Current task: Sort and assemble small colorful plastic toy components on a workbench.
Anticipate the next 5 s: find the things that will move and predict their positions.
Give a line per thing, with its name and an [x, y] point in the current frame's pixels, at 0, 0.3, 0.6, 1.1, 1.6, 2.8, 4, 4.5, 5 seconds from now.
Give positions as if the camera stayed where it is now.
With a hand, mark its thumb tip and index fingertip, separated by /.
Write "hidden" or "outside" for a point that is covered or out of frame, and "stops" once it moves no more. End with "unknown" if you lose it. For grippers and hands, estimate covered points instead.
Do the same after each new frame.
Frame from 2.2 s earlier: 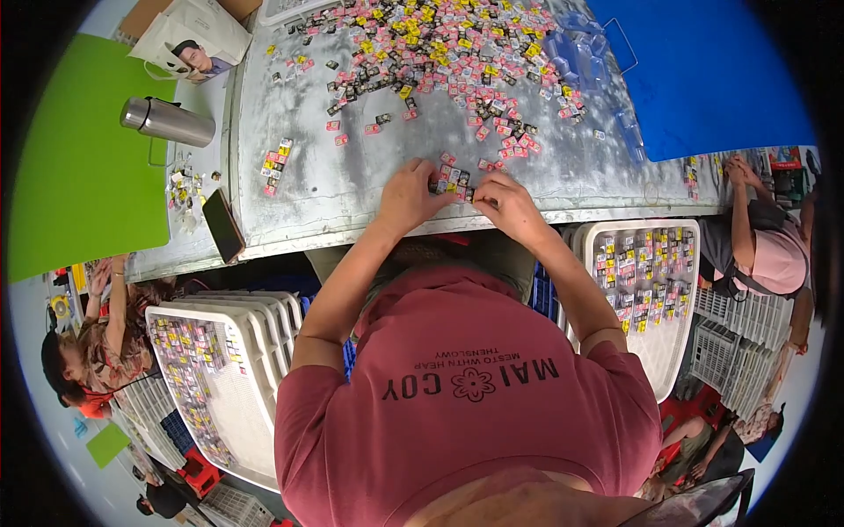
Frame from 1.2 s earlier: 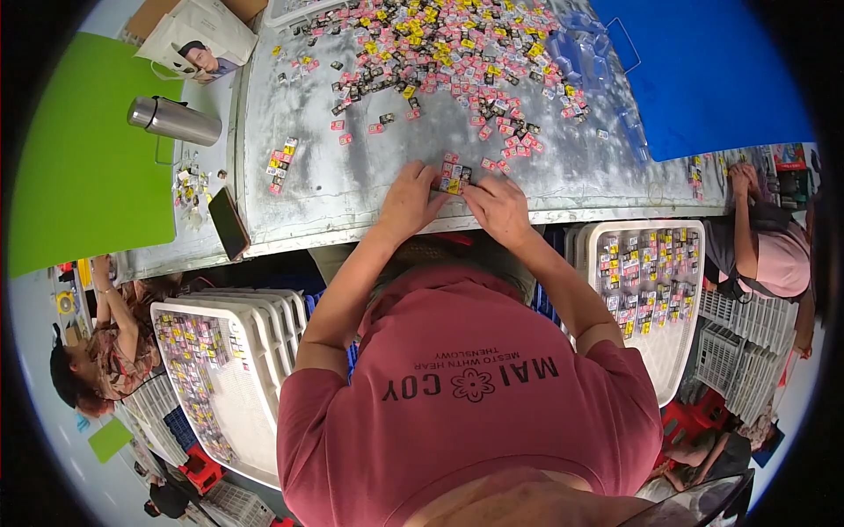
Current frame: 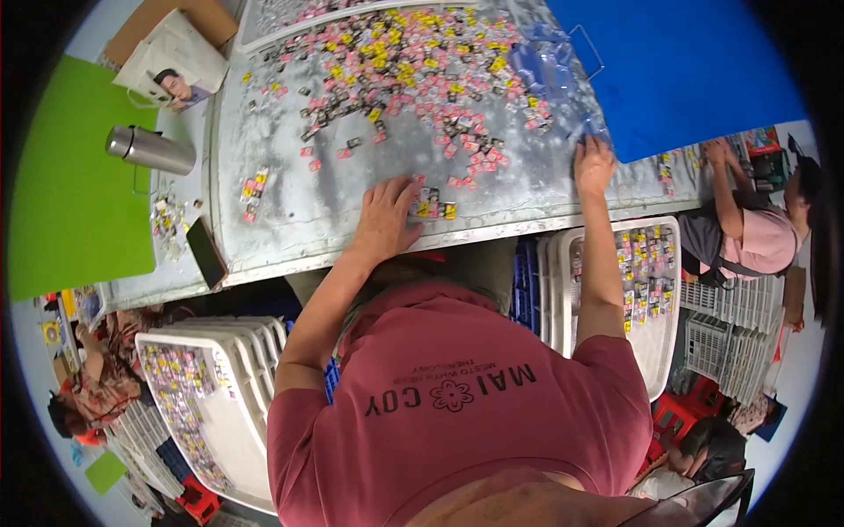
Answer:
set of pink, black and yellow toy pieces: [434, 206] [436, 212] [443, 213] [431, 214] [254, 191] stops
small clear plastic bag: [589, 132] [590, 134] [599, 135] [557, 131] hidden hidden hidden hidden hidden
left hand: [417, 225]/[418, 183] [423, 226]/[427, 184] [438, 230]/[440, 191] [430, 225]/[430, 193] [265, 193]/[243, 176] [363, 181]/[357, 169] [365, 154]/[361, 138] [396, 224]/[399, 207] [391, 226]/[393, 212]
right hand: [577, 145]/[587, 134] [588, 141]/[593, 141] [594, 140]/[600, 143] [553, 137]/[556, 141] [419, 241]/[419, 238] [388, 150]/[385, 138] [377, 127]/[375, 122] [381, 132]/[382, 127] [410, 223]/[410, 216]

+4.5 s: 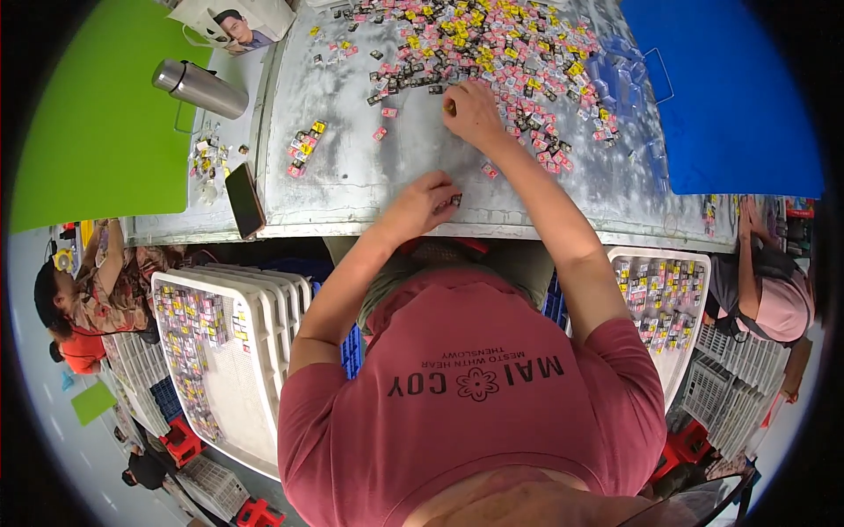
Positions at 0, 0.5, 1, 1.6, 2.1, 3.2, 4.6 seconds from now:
left hand: [449, 205]/[455, 188] [443, 206]/[447, 192] [425, 168]/[418, 141] [425, 120]/[396, 82] [423, 118]/[405, 82] [390, 176]/[388, 154] [414, 156]/[409, 139]
right hand: [446, 109]/[448, 105] [463, 206]/[464, 200] [484, 110]/[493, 87] [461, 27]/[474, 12] [421, 130]/[412, 96] [457, 144]/[442, 125] [425, 143]/[420, 131]

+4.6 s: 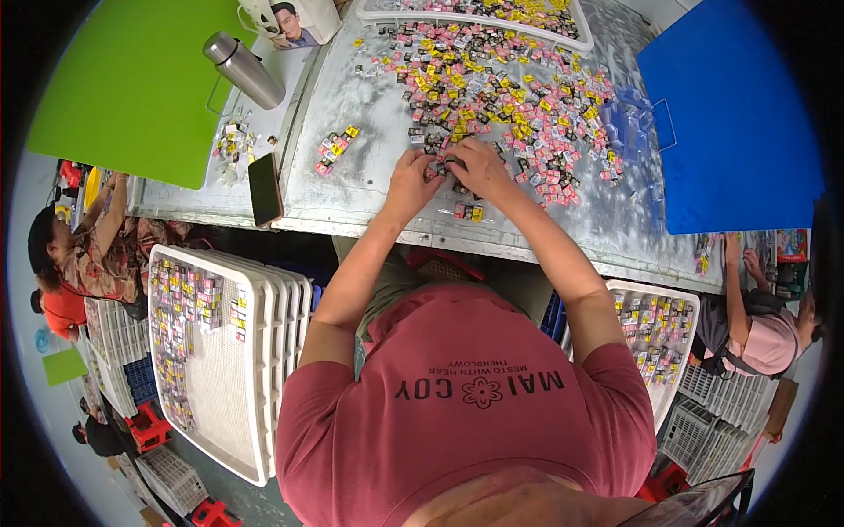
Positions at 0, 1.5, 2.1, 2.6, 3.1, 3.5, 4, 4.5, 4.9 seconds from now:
right hand: [450, 165]/[447, 153] [462, 168]/[460, 164] [509, 150]/[501, 135] [466, 173]/[463, 163] [444, 143]/[441, 132] [474, 169]/[464, 157] [501, 172]/[492, 157] [498, 153]/[494, 141] [475, 132]/[475, 116]

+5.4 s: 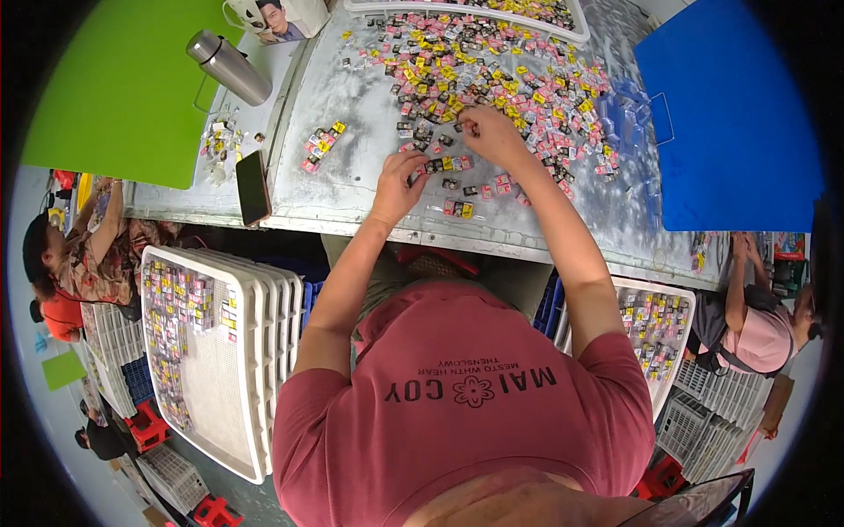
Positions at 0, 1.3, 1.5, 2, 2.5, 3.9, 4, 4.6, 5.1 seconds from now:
row of black, yellow and pink toy pieces: [442, 165] [447, 162] [447, 163] [447, 164] [453, 194] [458, 204] stops
left hand: [426, 176]/[427, 159] [427, 174]/[426, 155] [429, 174]/[428, 155] [432, 171]/[432, 156] [436, 202]/[439, 184] [437, 223]/[436, 212] [437, 224]/[437, 215] [449, 251]/[451, 214] [432, 246]/[432, 216]
right hand: [467, 132]/[465, 119] [480, 169]/[468, 151] [471, 171]/[459, 153] [462, 172]/[451, 156] [472, 204]/[462, 184] [482, 232]/[485, 226] [480, 233]/[485, 227] [473, 245]/[472, 222] [466, 254]/[463, 221]

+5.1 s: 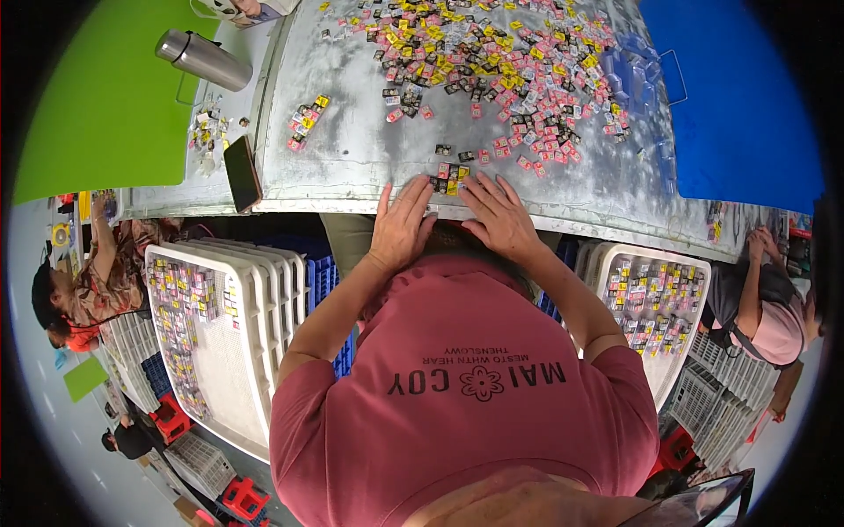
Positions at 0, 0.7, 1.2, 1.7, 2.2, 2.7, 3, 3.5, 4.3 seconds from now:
row of pink, black and yellow toy pieces: [448, 187] [446, 188] [446, 187] [450, 188] [451, 187] [450, 188] [458, 190] [462, 188] [389, 136]
row of black, yellow and pink toy pieces: [454, 171] [453, 172] [453, 171] [454, 173] [453, 172] [453, 172] [459, 174] [452, 172] [381, 129]
left hand: [430, 216]/[428, 185] [421, 190]/[424, 180] [421, 190]/[425, 182] [435, 196]/[438, 184] [436, 196]/[439, 184] [435, 200]/[439, 188] [446, 215]/[450, 175] [445, 212]/[455, 174] [385, 154]/[378, 121]
right hand: [467, 222]/[461, 189] [465, 199]/[466, 188] [466, 199]/[467, 190] [467, 200]/[468, 192] [468, 198]/[469, 191] [467, 198]/[469, 191] [471, 212]/[472, 181] [536, 175]/[542, 152] [661, 170]/[665, 172]

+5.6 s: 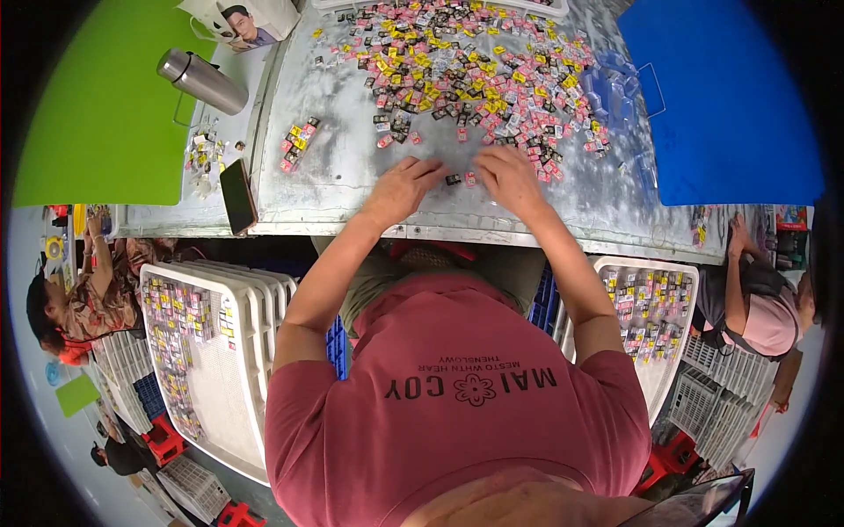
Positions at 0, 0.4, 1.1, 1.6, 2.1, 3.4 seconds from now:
yellow toy piece: hidden hidden hidden [490, 107] [488, 123] [485, 207]
left hand: [422, 186]/[441, 171] [426, 181]/[435, 166] [429, 175]/[431, 158] [429, 175]/[430, 157] [431, 178]/[433, 159] [478, 216]/[482, 202]
right hand: [479, 169]/[477, 160] [476, 128]/[476, 119] [498, 111]/[485, 97] [495, 112]/[486, 101] [495, 134]/[491, 120] [499, 214]/[497, 205]

